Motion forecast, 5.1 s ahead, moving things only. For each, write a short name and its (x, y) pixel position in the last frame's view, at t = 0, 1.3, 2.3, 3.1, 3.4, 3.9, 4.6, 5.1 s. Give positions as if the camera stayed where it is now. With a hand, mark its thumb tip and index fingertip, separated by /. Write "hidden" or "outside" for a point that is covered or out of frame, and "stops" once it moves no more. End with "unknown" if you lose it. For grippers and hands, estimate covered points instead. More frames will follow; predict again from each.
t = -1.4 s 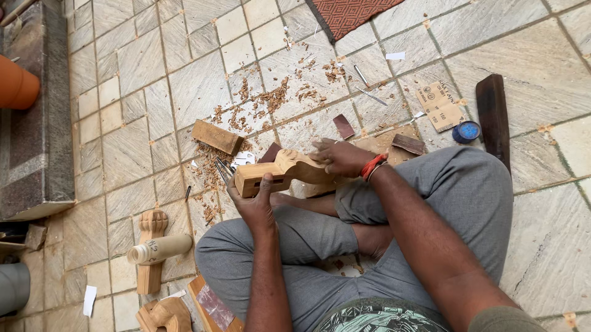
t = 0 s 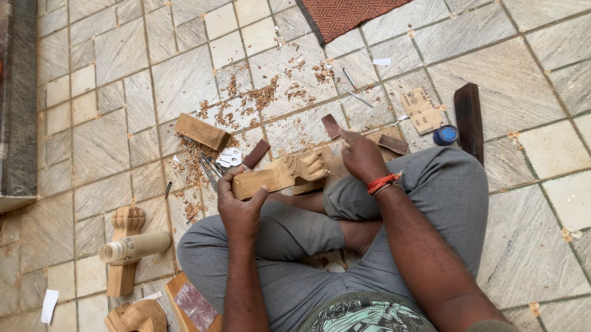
carved wooden lion-paw furniture leg: (280, 174) (287, 190) (306, 161) (307, 156) stops
left hand: (265, 187)/(240, 169) (286, 218)/(258, 203) (332, 193)/(297, 179) (328, 191)/(292, 169) (330, 186)/(291, 167) stops
right hand: (344, 148)/(342, 131) (379, 141)/(379, 134) (339, 127)/(331, 118) (304, 170)/(302, 143) (306, 176)/(303, 147) (305, 170)/(303, 142) (312, 168)/(313, 143) (308, 173)/(312, 145)

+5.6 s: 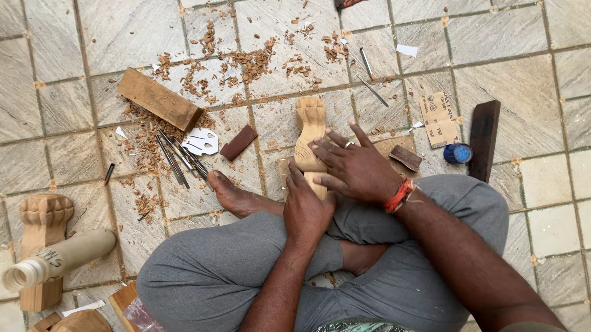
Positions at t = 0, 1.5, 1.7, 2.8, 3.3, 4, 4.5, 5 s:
carved wooden lion-paw furniture leg: (311, 148) (320, 157) (322, 155) (323, 152) (313, 156) (285, 138) (283, 125) (274, 108)
small folded maroon sandpaper piece: hidden (340, 110) (355, 94) (343, 106) hidden hidden hidden (307, 114)
left hand: (333, 192)/(288, 163) (315, 160)/(316, 132) (317, 162)/(317, 136) (324, 171)/(315, 150) (333, 207)/(292, 168) (295, 136)/(256, 115) (279, 124)/(267, 110) (252, 92)/(241, 80)
right hand: (313, 175)/(311, 140) (350, 117)/(346, 115) (363, 103)/(362, 99) (350, 114)/(342, 109) (328, 155)/(311, 134) (324, 144)/(310, 118) (324, 140)/(313, 118) (316, 126)/(309, 107)

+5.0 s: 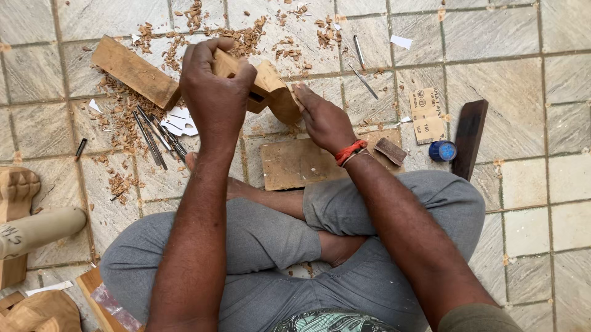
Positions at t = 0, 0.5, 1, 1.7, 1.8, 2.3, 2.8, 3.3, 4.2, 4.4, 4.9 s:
carved wooden lion-paw furniture leg: (261, 85) (253, 87) (251, 89) (265, 108) (261, 109) (264, 113) (261, 111) (267, 108) (263, 109) (262, 106) (262, 113)
small folded maroon sandpaper piece: (295, 96) (302, 104) (308, 113) hidden hidden hidden hidden hidden hidden hidden (318, 144)
left hand: (238, 64)/(227, 48) (222, 55)/(214, 48) (241, 62)/(201, 54) (232, 50)/(227, 60) (236, 50)/(235, 64) (236, 49)/(234, 61) (229, 52)/(225, 61) (234, 53)/(228, 63) (229, 58)/(225, 61) (232, 64)/(231, 67) (226, 64)/(224, 56)
right hand: (303, 110)/(298, 88) (309, 118)/(299, 98) (304, 117)/(299, 101) (302, 162)/(291, 141) (297, 177)/(283, 153) (281, 178)/(268, 153) (289, 175)/(278, 149) (282, 176)/(272, 148) (284, 178)/(273, 150) (281, 176)/(269, 149) (323, 148)/(318, 137)

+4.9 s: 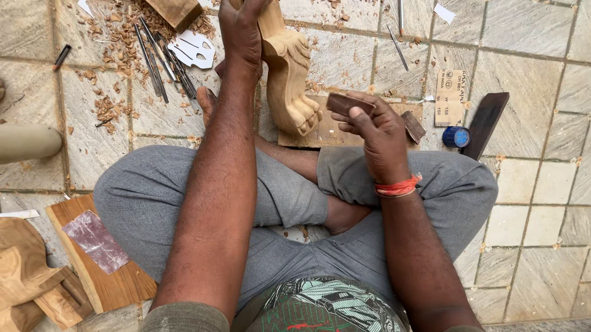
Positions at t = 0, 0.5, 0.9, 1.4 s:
carved wooden lion-paw furniture leg: (287, 63) (276, 61) (274, 60) (266, 52)
left hand: outside outside/(237, 3) outside/(233, 6) (221, 0)/(229, 14)
right hand: (355, 110)/(349, 97) (297, 141)/(289, 111) (286, 134)/(280, 101) (291, 133)/(286, 101)

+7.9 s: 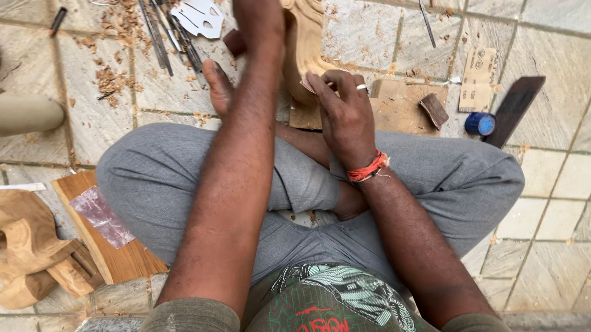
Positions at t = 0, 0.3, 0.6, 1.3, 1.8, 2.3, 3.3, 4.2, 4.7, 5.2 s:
carved wooden lion-paw furniture leg: hidden (302, 28) (299, 25) (322, 18) (322, 15) (308, 27) (304, 22) (307, 26) (316, 28) (316, 26)
small folded maroon sandpaper piece: (309, 85) (309, 95) (309, 101) (318, 66) (328, 55) (348, 77) (314, 83) (316, 72) (327, 58) (329, 66)
right hand: (318, 96)/(310, 73) (313, 105)/(311, 73) (312, 110)/(309, 78) (321, 76)/(320, 68) (329, 68)/(332, 64) (345, 89)/(343, 77) (324, 90)/(314, 61) (327, 87)/(322, 67) (322, 62)/(328, 60) (325, 68)/(334, 74)

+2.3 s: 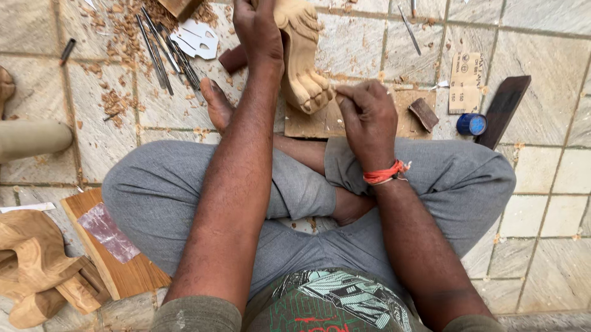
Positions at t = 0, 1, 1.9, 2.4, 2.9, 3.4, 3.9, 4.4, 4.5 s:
small folded maroon sandpaper piece: (336, 89) (304, 96) (306, 85) (316, 72) (319, 79) (326, 81) (332, 90) (321, 69) (324, 73)
right hand: (334, 100)/(331, 89) (314, 102)/(303, 76) (318, 99)/(311, 81) (312, 76)/(318, 74) (315, 81)/(325, 86) stops

